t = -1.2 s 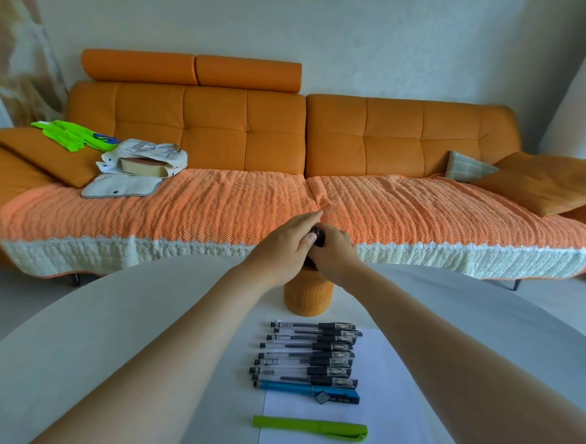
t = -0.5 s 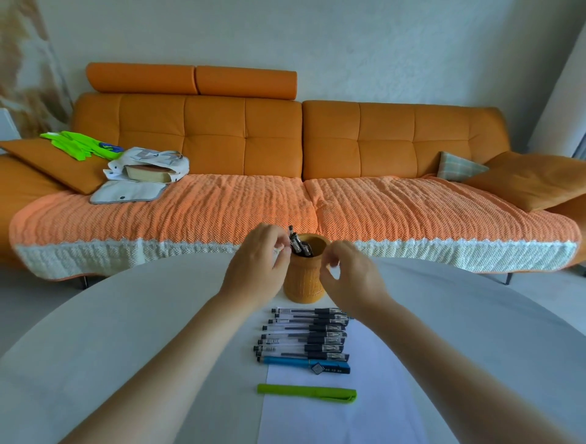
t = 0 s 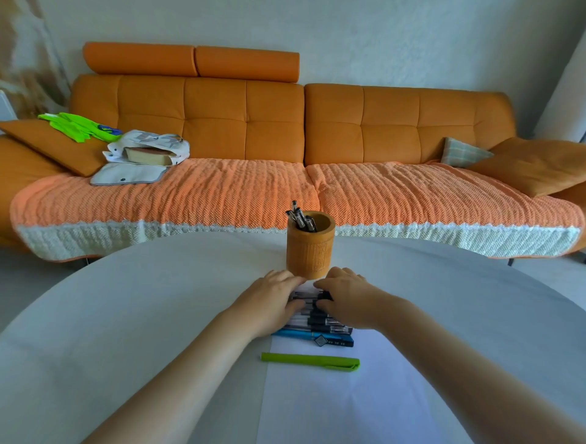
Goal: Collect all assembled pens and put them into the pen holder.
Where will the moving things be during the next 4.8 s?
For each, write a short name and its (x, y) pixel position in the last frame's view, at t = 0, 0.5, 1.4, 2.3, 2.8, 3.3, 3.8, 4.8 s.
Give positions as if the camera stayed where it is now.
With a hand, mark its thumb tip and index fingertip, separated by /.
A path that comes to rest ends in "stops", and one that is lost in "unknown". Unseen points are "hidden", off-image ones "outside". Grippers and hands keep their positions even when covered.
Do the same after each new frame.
bunch of black-capped clear gel pens: (309, 301) (311, 304) (343, 218) (322, 200) (312, 219) stops
bunch of blue, green and black pens: (309, 338) (309, 338) (309, 338) (309, 338) (309, 338) (309, 338) (309, 338) (318, 299)
left hand: (306, 300)/(311, 273) (305, 304)/(314, 289) (334, 239)/(339, 209) (311, 211)/(302, 183) (309, 203)/(304, 179) (300, 202)/(289, 180) (320, 357)/(310, 283) (311, 314)/(311, 309)
right hand: (316, 299)/(314, 286) (322, 309)/(321, 294) (322, 216)/(320, 206) (305, 190)/(310, 200) (303, 198)/(319, 165) (305, 221)/(319, 169) (325, 339)/(316, 278) (326, 311)/(320, 280)

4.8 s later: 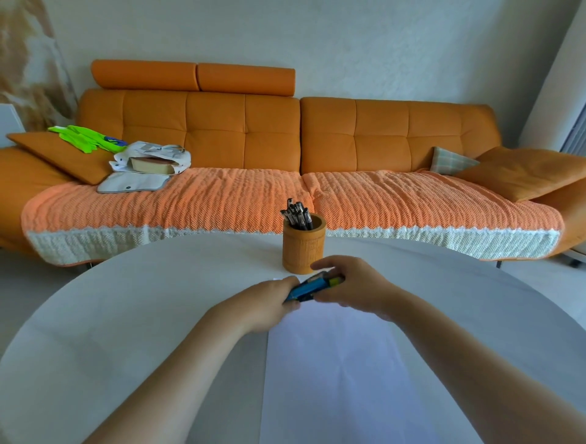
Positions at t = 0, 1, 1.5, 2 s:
bunch of blue, green and black pens: (309, 287) (356, 186) (315, 202) (305, 219)
left hand: (303, 299)/(303, 295) (298, 207)/(283, 186) (309, 209)/(293, 182) (307, 200)/(296, 181)
right hand: (316, 295)/(311, 270) (356, 160)/(363, 160) (299, 187)/(307, 174) (305, 188)/(295, 206)

